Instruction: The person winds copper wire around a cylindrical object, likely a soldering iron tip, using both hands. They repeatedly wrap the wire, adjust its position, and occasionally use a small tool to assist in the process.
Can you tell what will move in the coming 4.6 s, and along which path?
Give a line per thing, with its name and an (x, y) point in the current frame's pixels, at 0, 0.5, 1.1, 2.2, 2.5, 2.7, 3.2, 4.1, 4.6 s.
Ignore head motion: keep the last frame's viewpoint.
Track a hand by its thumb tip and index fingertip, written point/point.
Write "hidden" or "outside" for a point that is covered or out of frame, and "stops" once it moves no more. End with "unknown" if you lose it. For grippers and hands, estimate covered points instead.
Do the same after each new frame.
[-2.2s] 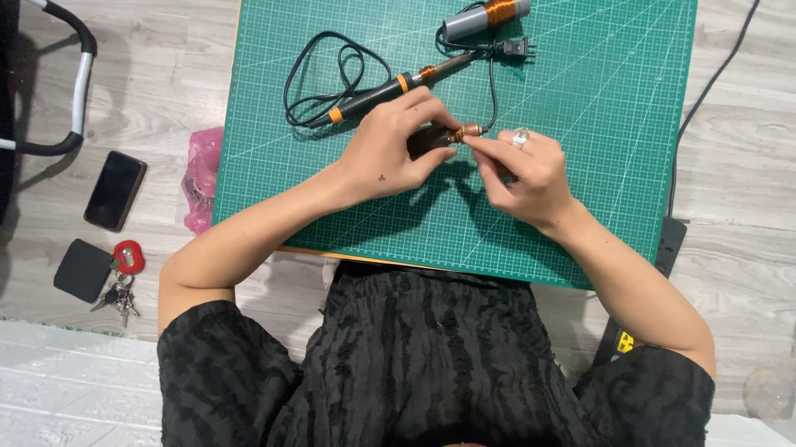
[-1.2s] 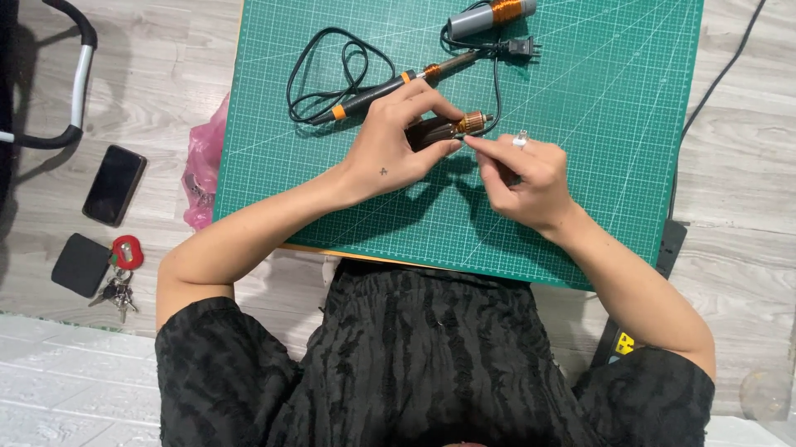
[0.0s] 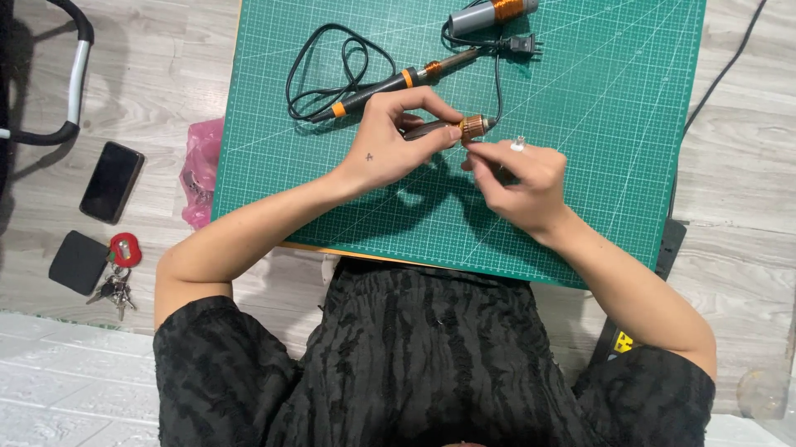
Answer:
dark-handled cylindrical tool with ribbed copper tip: (445, 129) (449, 137) (446, 147) (451, 125) (450, 106) (458, 121) (454, 142) (455, 119) (458, 151)
left hand: (452, 132)/(462, 120) (451, 135)/(464, 122) (454, 158)/(459, 141) (461, 129)/(467, 111) (457, 108)/(462, 90) (464, 137)/(469, 108) (464, 159)/(472, 134) (464, 131)/(471, 106) (461, 167)/(477, 125)
right hand: (475, 152)/(462, 147) (478, 148)/(467, 150) (477, 147)/(473, 152) (486, 137)/(483, 137) (496, 128)/(481, 125) (498, 127)/(486, 118) (475, 128)/(479, 131) (495, 115)/(489, 121) (482, 109)/(491, 114)

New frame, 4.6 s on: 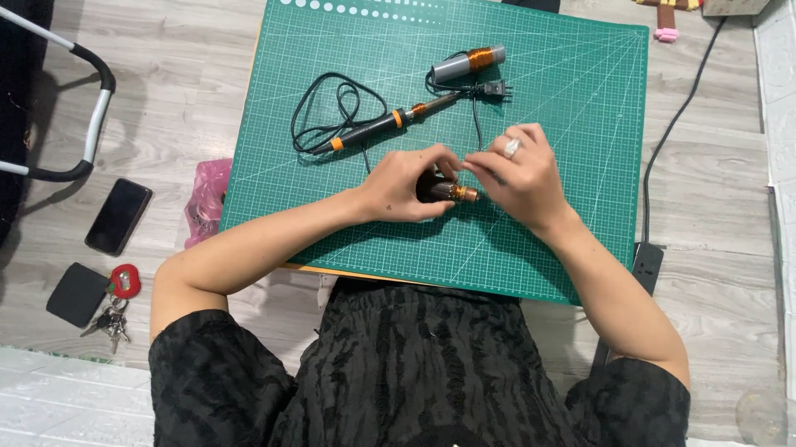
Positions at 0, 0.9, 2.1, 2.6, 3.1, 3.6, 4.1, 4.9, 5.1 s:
dark-handled cylindrical tool with ribbed copper tip: (445, 190) (437, 155) (437, 157) (444, 187) (437, 173) (433, 156) (442, 188) (439, 166) (439, 164)
left hand: (448, 203)/(460, 168) (445, 164)/(448, 142) (448, 164)/(448, 146) (449, 200)/(461, 160) (453, 182)/(452, 163) (443, 160)/(443, 141) (453, 198)/(457, 178) (451, 174)/(453, 155) (450, 173)/(452, 153)
right hand: (463, 153)/(471, 157) (470, 162)/(465, 174) (472, 164)/(468, 177) (463, 156)/(472, 164) (453, 169)/(464, 171) (464, 165)/(459, 168) (462, 157)/(467, 163) (459, 167)/(461, 174) (462, 169)/(462, 173)

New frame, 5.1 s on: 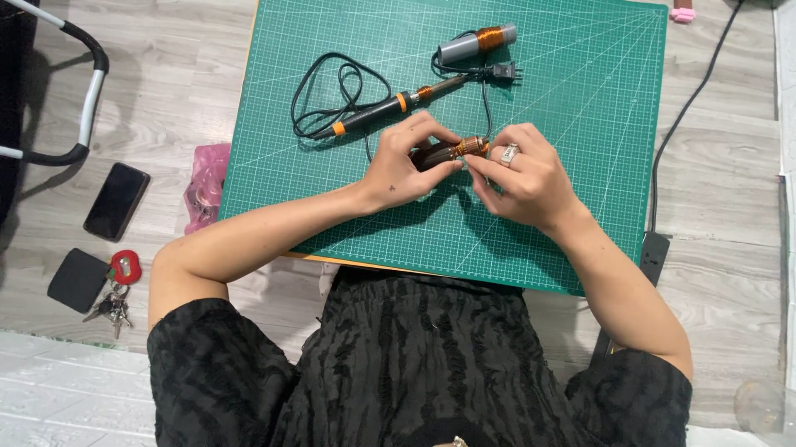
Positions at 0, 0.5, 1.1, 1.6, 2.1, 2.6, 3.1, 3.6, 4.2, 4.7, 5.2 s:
dark-handled cylindrical tool with ribbed copper tip: (448, 151) (448, 150) (445, 146) (446, 149) (446, 147) (451, 166) (454, 177) (447, 156) stops
left hand: (459, 161)/(461, 140) (458, 158)/(460, 141) (458, 156)/(458, 134) (460, 156)/(461, 135) (457, 157)/(458, 134) (464, 176)/(465, 155) (459, 187)/(471, 144) (460, 165)/(460, 145) (455, 158)/(455, 136) (444, 154)/(455, 142) (444, 157)/(455, 146)

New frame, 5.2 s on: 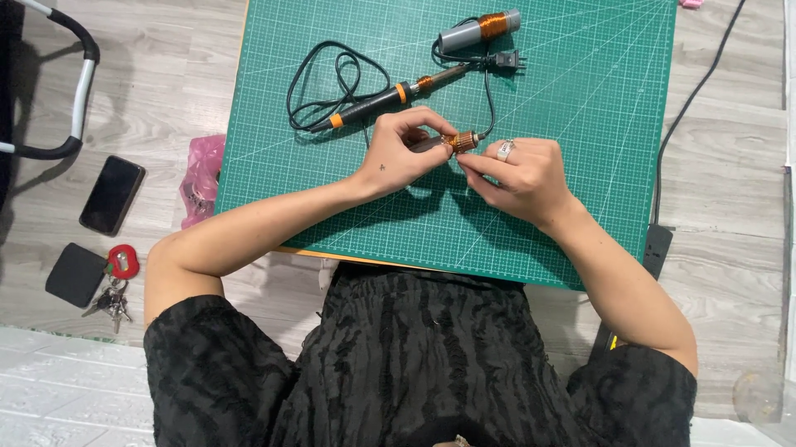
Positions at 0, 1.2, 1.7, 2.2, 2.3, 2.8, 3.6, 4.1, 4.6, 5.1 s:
dark-handled cylindrical tool with ribbed copper tip: (444, 143) (449, 178) (439, 165) (439, 136) (438, 134) (446, 157) (439, 156) (436, 142) (439, 145) (446, 174)
small coil of copper wire: hidden hidden hidden (476, 196) (476, 196) (482, 191) hidden hidden hidden (499, 193)
left hand: (445, 147)/(456, 135) (450, 183)/(463, 163) (454, 167)/(456, 156) (441, 139)/(449, 124) (443, 136)/(449, 119) (440, 150)/(455, 142) (440, 160)/(453, 150) (437, 144)/(450, 128) (440, 144)/(451, 130) (445, 173)/(462, 159)
right hand: (469, 156)/(468, 162) (471, 160)/(471, 162) (454, 157)/(461, 163) (485, 159)/(453, 152) (484, 159)/(452, 150) (486, 149)/(468, 164) (466, 159)/(458, 158) (474, 160)/(460, 160) (480, 157)/(461, 157) (474, 164)/(466, 158)

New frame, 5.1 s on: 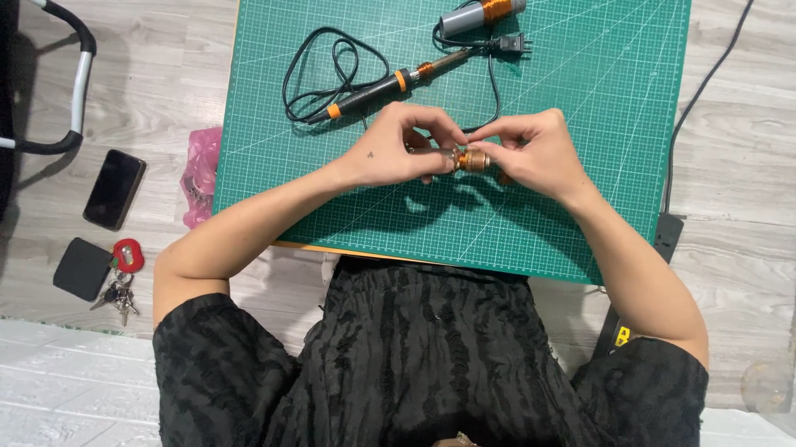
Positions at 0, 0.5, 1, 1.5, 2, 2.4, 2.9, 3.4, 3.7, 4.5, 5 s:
dark-handled cylindrical tool with ribbed copper tip: (449, 159) (442, 148) (439, 122) (455, 176) (444, 148) (442, 127) (451, 162) (444, 150) (445, 132) (447, 145) (448, 121)
small coil of copper wire: (505, 179) (488, 141) (492, 126) (496, 112) (491, 114) (489, 127) hidden hidden hidden hidden (505, 199)
left hand: (448, 158)/(466, 142) (445, 147)/(458, 138) (437, 125)/(452, 112) (454, 175)/(473, 136) (454, 158)/(462, 144) (443, 133)/(455, 116) (451, 160)/(465, 154) (455, 159)/(464, 139) (450, 136)/(464, 122) (449, 150)/(459, 132) (447, 122)/(459, 104)
right hand: (479, 148)/(471, 142) (466, 146)/(471, 150) (485, 149)/(464, 139) (465, 145)/(479, 146) (468, 140)/(484, 147) (473, 141)/(469, 137) (479, 155)/(477, 156) (471, 149)/(475, 155) (480, 143)/(477, 152) (466, 136)/(478, 146) (483, 136)/(473, 138)

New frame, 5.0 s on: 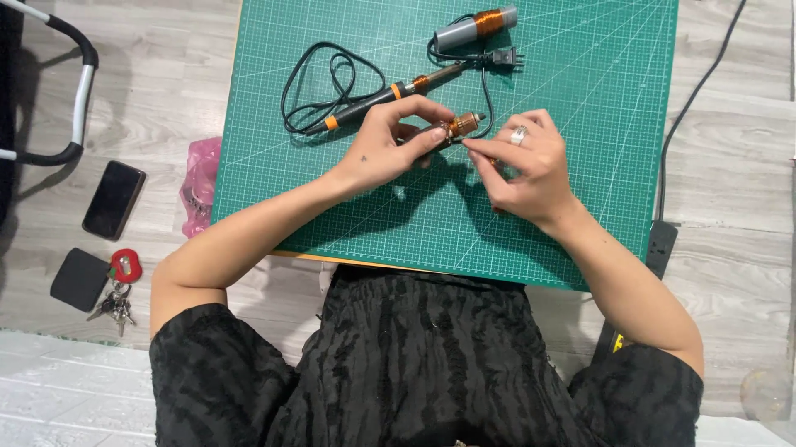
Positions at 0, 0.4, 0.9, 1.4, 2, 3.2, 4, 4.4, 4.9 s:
dark-handled cylindrical tool with ribbed copper tip: (442, 132) (442, 145) (443, 181) (442, 172) (443, 169) (442, 171) (443, 170) (440, 165) (422, 130)
left hand: (440, 132)/(452, 115) (446, 141)/(455, 130) (447, 197)/(457, 174) (440, 183)/(451, 152) (438, 178)/(442, 160) (438, 181)/(445, 160) (440, 179)/(448, 161) (443, 174)/(451, 153) (416, 129)/(429, 119)
right hand: (475, 145)/(466, 147) (474, 153)/(462, 164) (467, 173)/(462, 174) (465, 161)/(460, 158) (484, 135)/(474, 127) (470, 152)/(471, 155) (470, 145)/(465, 150) (463, 150)/(470, 122) (492, 131)/(481, 115)

